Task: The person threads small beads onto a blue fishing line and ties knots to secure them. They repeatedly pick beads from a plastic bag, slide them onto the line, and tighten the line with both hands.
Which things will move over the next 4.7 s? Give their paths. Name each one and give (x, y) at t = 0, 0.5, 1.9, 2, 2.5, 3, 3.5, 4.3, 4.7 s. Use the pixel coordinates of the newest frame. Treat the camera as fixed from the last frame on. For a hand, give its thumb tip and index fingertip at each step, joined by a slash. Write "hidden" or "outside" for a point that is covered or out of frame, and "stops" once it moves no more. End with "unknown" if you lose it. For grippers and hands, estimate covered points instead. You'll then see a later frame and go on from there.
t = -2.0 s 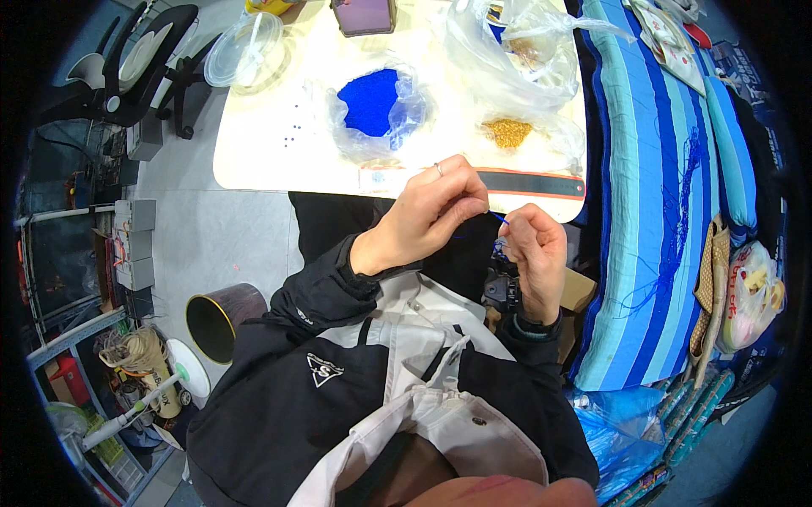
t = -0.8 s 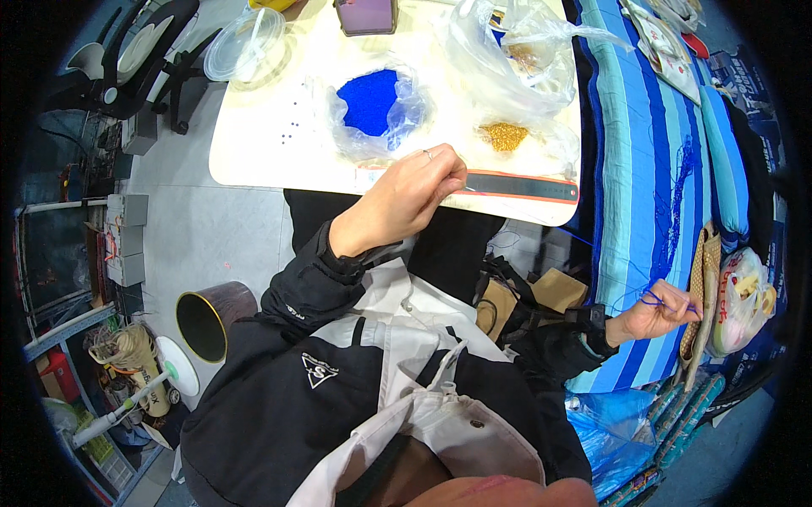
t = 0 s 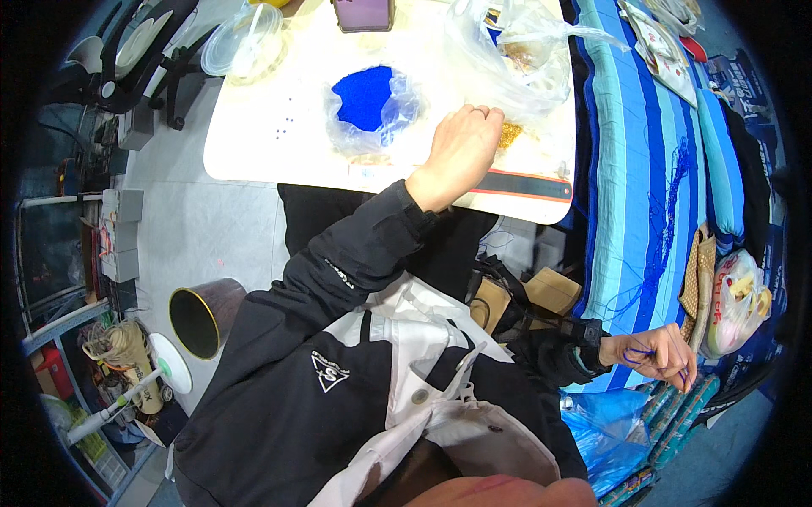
blue beaded fishing line: (637, 354) (579, 263) (506, 217) (506, 219) (600, 288) (627, 284) (622, 293) (494, 229) (499, 227)
left hand: (488, 133)/(487, 125) (498, 126)/(501, 116) (493, 218)/(501, 200) (492, 219)/(501, 203) (401, 146)/(407, 142) (404, 120)/(407, 114) (368, 103)/(377, 104) (477, 189)/(500, 166) (480, 206)/(489, 194)
right hand: (686, 394)/(684, 392) (580, 265)/(581, 260) (515, 217)/(507, 214) (507, 217)/(495, 220) (687, 291)/(678, 304) (688, 275)/(686, 285) (689, 290)/(688, 300) (504, 227)/(493, 238) (514, 209)/(489, 225)

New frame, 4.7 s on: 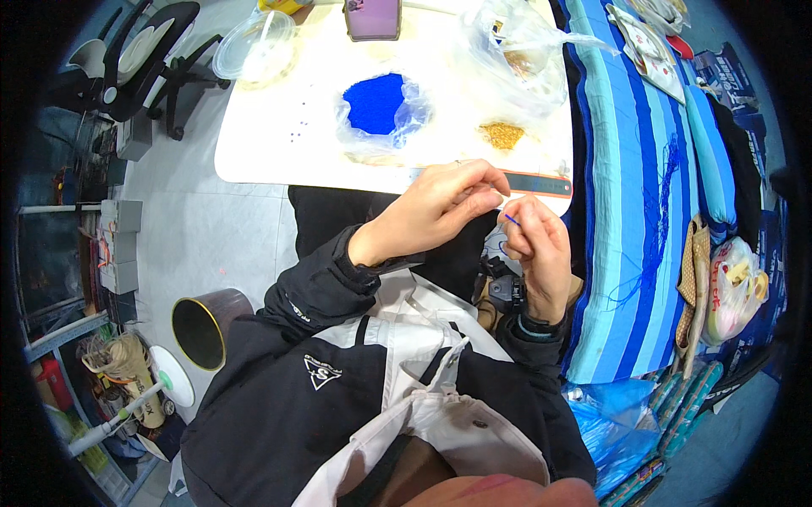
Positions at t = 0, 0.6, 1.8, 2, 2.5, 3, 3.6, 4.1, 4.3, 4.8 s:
blue beaded fishing line: (511, 219) (504, 217) (613, 290) (583, 260) (543, 219) (532, 217) (519, 208) (522, 212) (521, 216) (535, 223)
left hand: (494, 200)/(501, 189) (496, 211)/(494, 206) (498, 144)/(494, 141) (496, 133)/(500, 129) (539, 194)/(545, 190) (517, 226)/(533, 194) (510, 220)/(524, 187) (515, 234)/(525, 203) (512, 229)/(515, 212) (504, 227)/(510, 212)
right hand: (524, 202)/(501, 218) (510, 218)/(497, 225) (649, 281)/(646, 292) (598, 247)/(586, 249) (557, 202)/(531, 214) (546, 209)/(529, 212) (531, 219)/(525, 216) (525, 219)/(522, 217) (520, 218)/(516, 222) (578, 223)/(561, 242)

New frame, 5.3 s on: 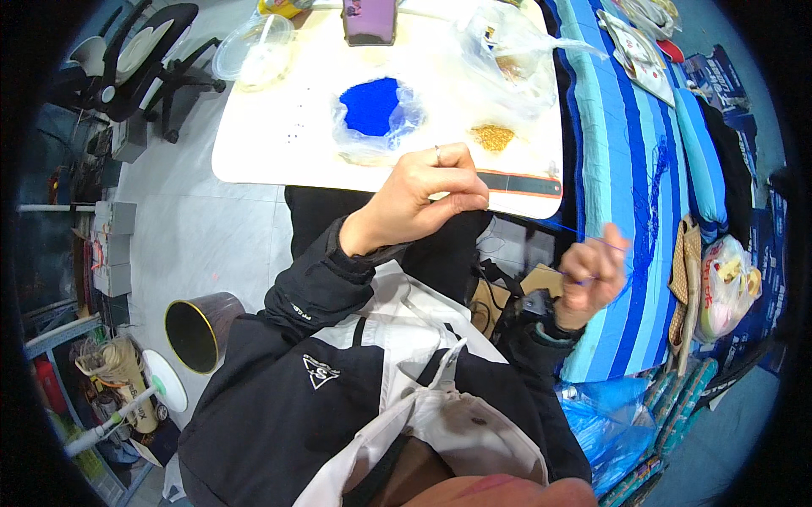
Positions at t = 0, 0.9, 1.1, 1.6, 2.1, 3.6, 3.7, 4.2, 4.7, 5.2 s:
blue beaded fishing line: (546, 223) (621, 264) (631, 274) (629, 311) (497, 224) (551, 240) (552, 244) (647, 319) (585, 286) (565, 267)
left hand: (480, 206)/(481, 197) (398, 114)/(397, 118) (381, 115)/(384, 120) (375, 112)/(384, 99) (480, 193)/(491, 188) (408, 181)/(403, 176) (386, 172)/(381, 170) (361, 160)/(362, 158) (488, 131)/(488, 125) (417, 80)/(417, 73)
right hand: (624, 241)/(616, 256) (663, 266)/(660, 275) (668, 273)/(665, 280) (673, 292)/(665, 299) (502, 203)/(487, 216) (682, 308)/(680, 312) (683, 310)/(681, 314) (684, 330)/(675, 338) (630, 290)/(616, 298) (615, 256)/(601, 266)

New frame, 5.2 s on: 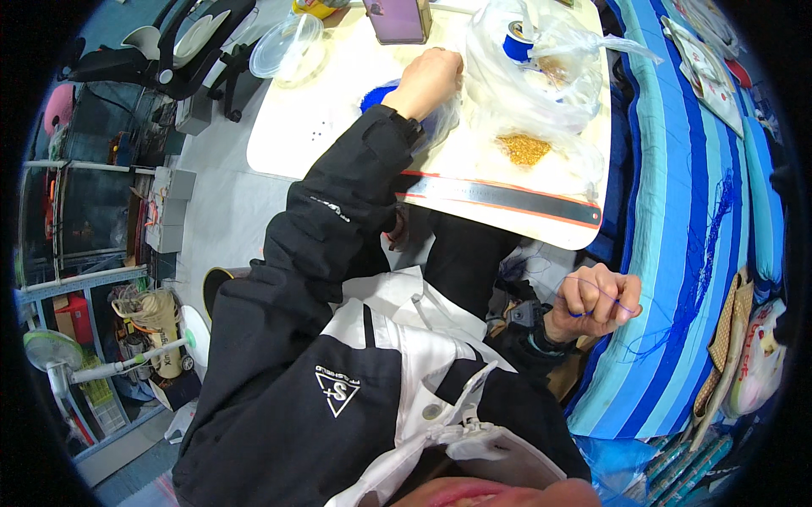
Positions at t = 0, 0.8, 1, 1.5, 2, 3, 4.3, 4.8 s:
blue beaded fishing line: (581, 312) (574, 310) (574, 309) (573, 312) (552, 253) (480, 228) (554, 320) (446, 220)
left hand: (453, 81)/(454, 74) (457, 77)/(455, 72) (461, 80)/(457, 75) (467, 103)/(468, 100) (547, 199)/(553, 193) (466, 227)/(469, 217) (314, 138)/(313, 134) (408, 188)/(419, 165)
right hand: (638, 314)/(620, 322) (638, 307)/(611, 316) (638, 307)/(612, 314) (626, 304)/(610, 311) (560, 241)/(540, 253) (490, 217)/(489, 213) (630, 315)/(615, 322) (460, 216)/(444, 232)

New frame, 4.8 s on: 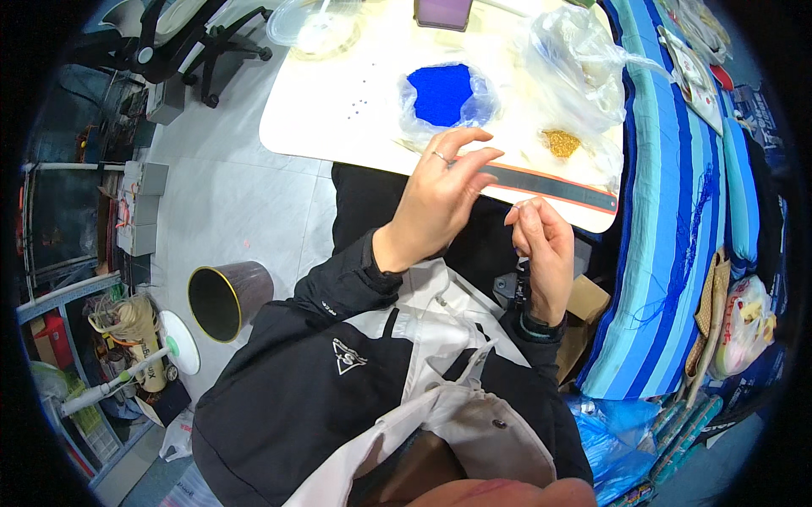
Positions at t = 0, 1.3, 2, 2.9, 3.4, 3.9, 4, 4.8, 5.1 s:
blue beaded fishing line: (516, 208) (512, 213) (577, 244) (634, 320) (597, 248) (563, 242) (562, 238) (563, 252) (558, 250)
left hand: (481, 176)/(497, 154) (503, 215)/(499, 214) (505, 209)/(502, 211) (560, 139)/(556, 136) (599, 234)/(600, 231) (556, 239)/(565, 225) (551, 240)/(562, 224) (549, 250)/(563, 234) (545, 235)/(556, 222)
right hand: (527, 204)/(507, 218) (512, 220)/(511, 214) (680, 309)/(677, 315) (665, 305)/(653, 309) (600, 241)/(584, 243) (597, 236)/(580, 223) (595, 236)/(579, 223) (588, 236)/(580, 216) (586, 236)/(575, 217)

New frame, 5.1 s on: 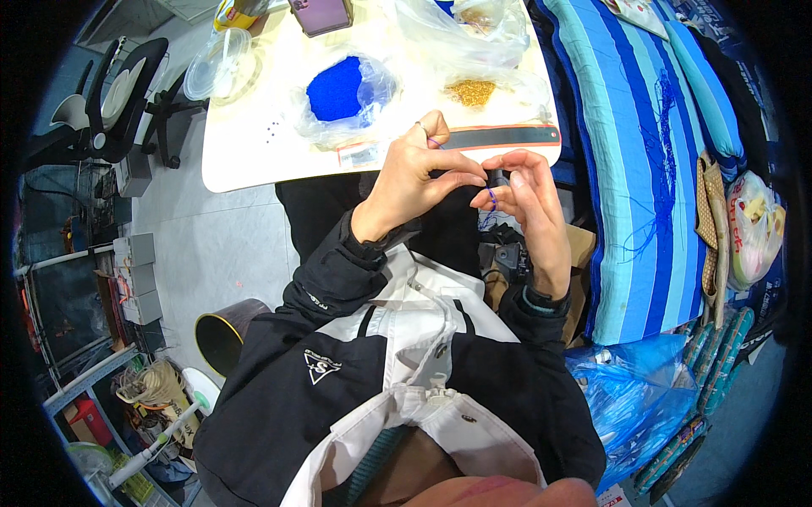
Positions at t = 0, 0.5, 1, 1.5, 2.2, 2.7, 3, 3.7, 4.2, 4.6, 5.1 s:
blue beaded fishing line: (492, 198) (483, 184) (480, 181) (479, 169) (477, 172) (486, 173) (488, 175) (538, 123) (547, 127) (643, 231) (449, 142)
left hand: (474, 187)/(479, 170) (464, 179)/(463, 167) (471, 190)/(478, 171) (462, 174)/(464, 162) (446, 171)/(446, 152) (446, 175)/(447, 154) (445, 175)/(445, 157) (360, 93)/(355, 81) (339, 78)/(336, 68) (400, 106)/(397, 99) (429, 142)/(426, 129)
right hand: (515, 174)/(501, 158) (487, 190)/(501, 154) (486, 186)/(501, 154) (504, 172)/(509, 152) (503, 179)/(501, 170) (513, 182)/(515, 180) (516, 184)/(518, 184) (694, 206)/(694, 216) (704, 240)/(701, 248) (691, 210)/(685, 205) (469, 128)/(465, 153)

